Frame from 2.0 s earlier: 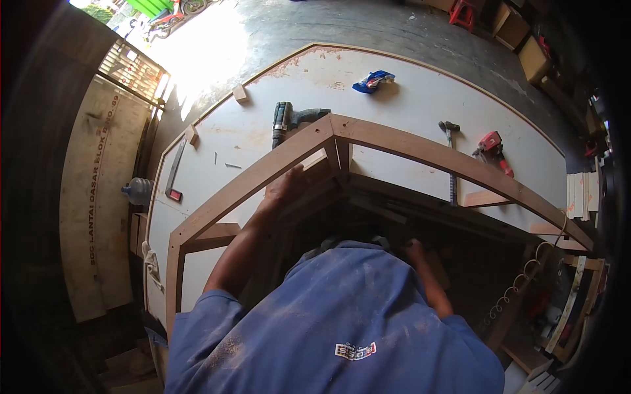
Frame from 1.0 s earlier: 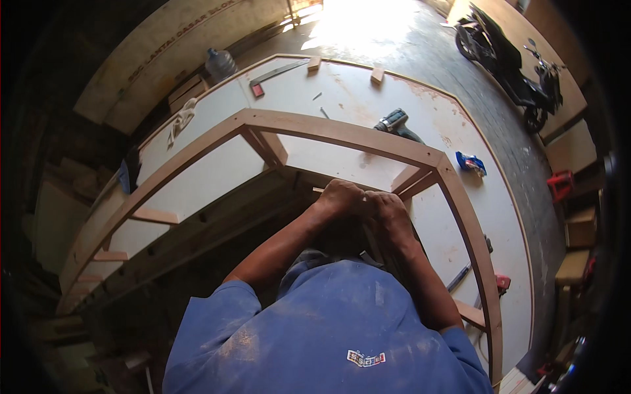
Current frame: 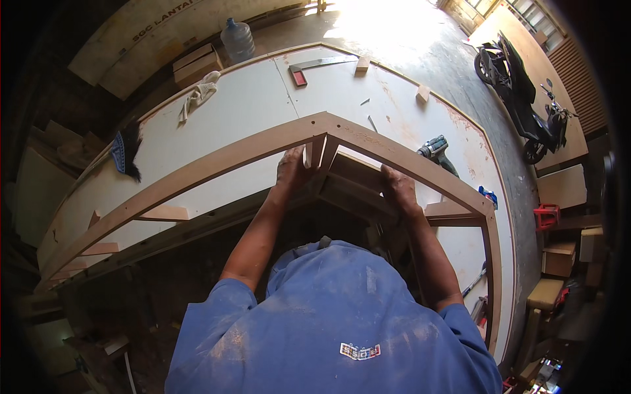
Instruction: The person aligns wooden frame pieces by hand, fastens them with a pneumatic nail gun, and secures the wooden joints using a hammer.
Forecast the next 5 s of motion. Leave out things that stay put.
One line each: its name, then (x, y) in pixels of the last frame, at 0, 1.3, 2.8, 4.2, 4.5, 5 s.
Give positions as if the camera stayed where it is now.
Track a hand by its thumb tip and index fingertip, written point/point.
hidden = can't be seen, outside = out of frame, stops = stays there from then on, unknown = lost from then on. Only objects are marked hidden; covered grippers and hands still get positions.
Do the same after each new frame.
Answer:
left hand: (318, 167)/(306, 143) (319, 169)/(307, 161) (317, 170)/(305, 160) (341, 177)/(334, 162) (342, 177)/(334, 160) (333, 170)/(336, 166)
right hand: (387, 175)/(387, 172) (385, 179)/(383, 171) (384, 177)/(382, 168) (373, 175)/(372, 161) stops

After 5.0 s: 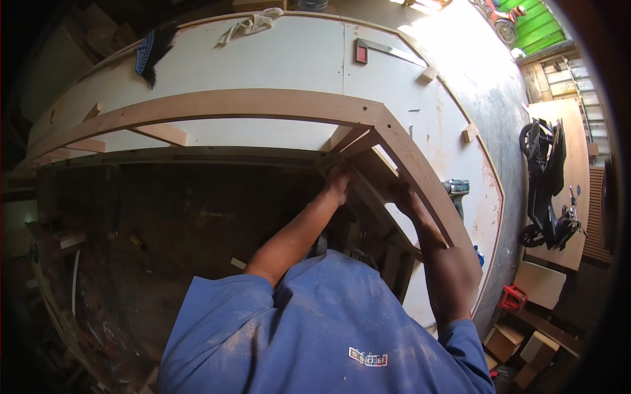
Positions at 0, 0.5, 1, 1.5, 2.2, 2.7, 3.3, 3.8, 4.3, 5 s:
square plywood board: (373, 172) (365, 171) (360, 170) (360, 164) (369, 164) (366, 165) (370, 170) (370, 177) (369, 180) (366, 179)
left hand: (352, 159)/(357, 156) (346, 172)/(350, 155) (346, 172)/(350, 155) (343, 168)/(347, 156) (346, 172)/(347, 153) (343, 172)/(345, 155) (348, 181)/(354, 166) (349, 163)/(355, 166) (349, 179)/(356, 168) (341, 165)/(350, 167)

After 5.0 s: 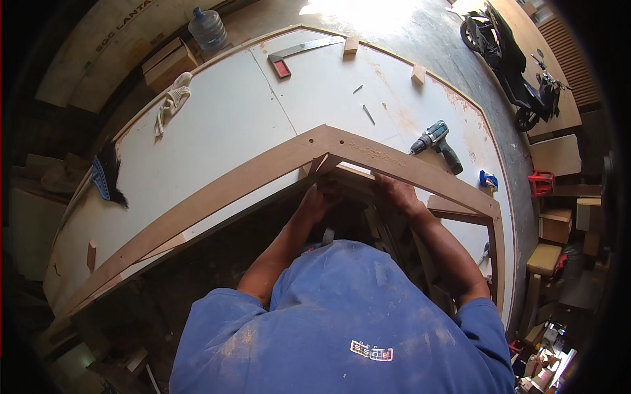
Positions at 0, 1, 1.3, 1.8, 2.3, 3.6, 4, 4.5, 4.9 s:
square plywood board: (354, 178) (365, 173) (392, 132) (387, 143) stops
red pneumatic nail gun: hidden (485, 286) (485, 286) (485, 286) (485, 286) (485, 286) (485, 286) (487, 282) (519, 289)
left hand: (326, 180)/(335, 177) (310, 202)/(313, 200) (291, 211)/(294, 210) (271, 236)/(266, 237) (295, 221)/(289, 215) (347, 278)/(343, 276) (323, 292)/(323, 294) (315, 312)/(314, 312) (324, 261)/(323, 259)
right hand: (378, 179)/(376, 172) (389, 175)/(386, 169) (403, 147)/(403, 141) (380, 205)/(384, 200) (392, 281)/(395, 280) (513, 335)/(509, 333) (482, 296)/(489, 289) (480, 293)/(484, 288) (520, 303)/(531, 291)

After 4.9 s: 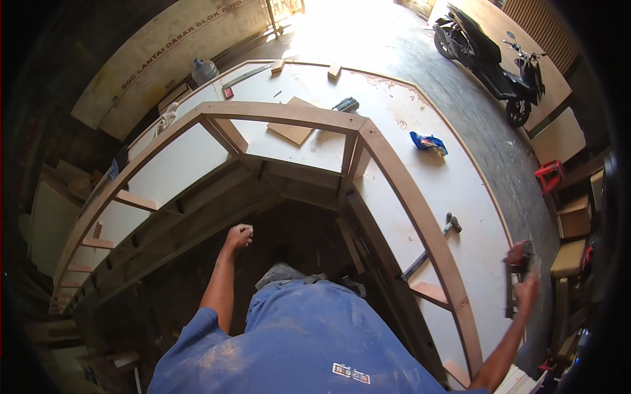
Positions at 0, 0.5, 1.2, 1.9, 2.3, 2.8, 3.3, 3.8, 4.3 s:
red pneumatic nail gun: (518, 268) (423, 274) (247, 256) (235, 214) (234, 208) (236, 201) (231, 195) (234, 194) (236, 191)
left hand: (252, 228)/(254, 228) (166, 107)/(185, 109) (219, 101)/(227, 110) (240, 126)/(244, 137) (253, 108)/(242, 134) (251, 115)/(246, 133) (245, 116)/(242, 132) (242, 121)/(241, 137) (242, 122)/(241, 138)

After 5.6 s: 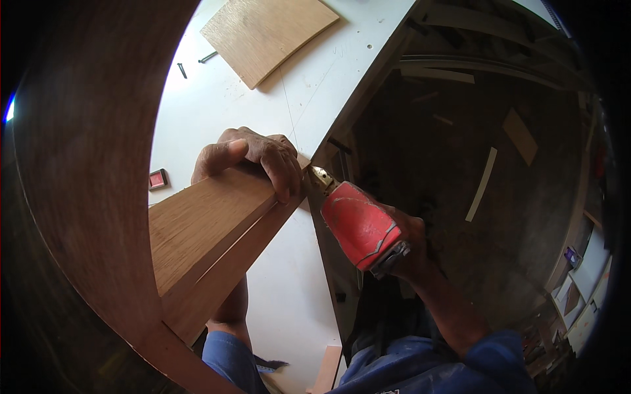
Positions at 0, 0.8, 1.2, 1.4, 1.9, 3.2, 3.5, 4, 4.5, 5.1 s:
red pneumatic nail gun: (361, 227) (360, 225) (360, 222) (358, 227) (359, 231) (359, 236) (356, 231) (338, 232) (339, 294) hidden
left hand: (201, 165)/(246, 170) (208, 161)/(253, 165) (223, 153)/(270, 158) (223, 158)/(270, 163) (217, 151)/(264, 155) (216, 146)/(264, 149) (220, 142)/(268, 145) (221, 149)/(267, 154) (225, 142)/(253, 152) (79, 256)/(101, 234)
right hand: (359, 244)/(368, 207) (357, 242)/(368, 203) (359, 242)/(368, 205) (357, 245)/(366, 207) (358, 249)/(367, 208) (361, 243)/(369, 207) (358, 240)/(366, 205) (346, 239)/(352, 204) (380, 245)/(381, 224) (558, 161)/(563, 161)

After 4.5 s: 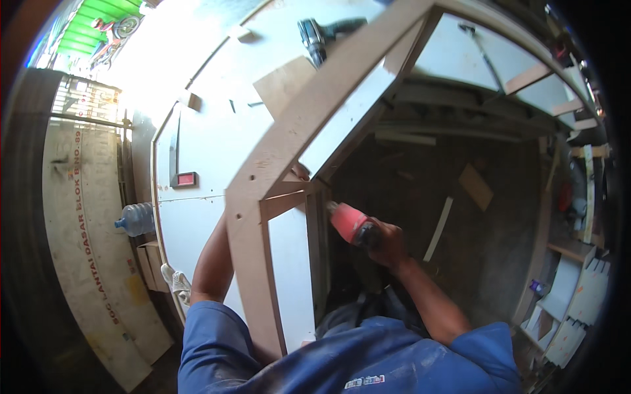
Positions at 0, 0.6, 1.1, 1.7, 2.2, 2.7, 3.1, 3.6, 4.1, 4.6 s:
red pneumatic nail gun: (352, 225) (502, 173) (473, 74) (457, 48) (458, 52) (460, 46) stops
left hand: (284, 150)/(295, 161) (166, 181)/(180, 179) (214, 219)/(218, 224) (283, 205)/(289, 190) (292, 208)/(293, 190) (290, 202)/(289, 181) (296, 211)/(301, 194) (298, 199)/(279, 211) (297, 202)/(287, 208) (290, 205)/(284, 216)
right hand: (362, 237)/(364, 221) (488, 182)/(493, 182) (468, 55)/(464, 59) (440, 28)/(437, 30) (469, 47)/(469, 43) (453, 81)/(451, 74) (388, 131)/(380, 126) (372, 135)/(364, 134) (353, 108)/(347, 104) (386, 117)/(380, 113)

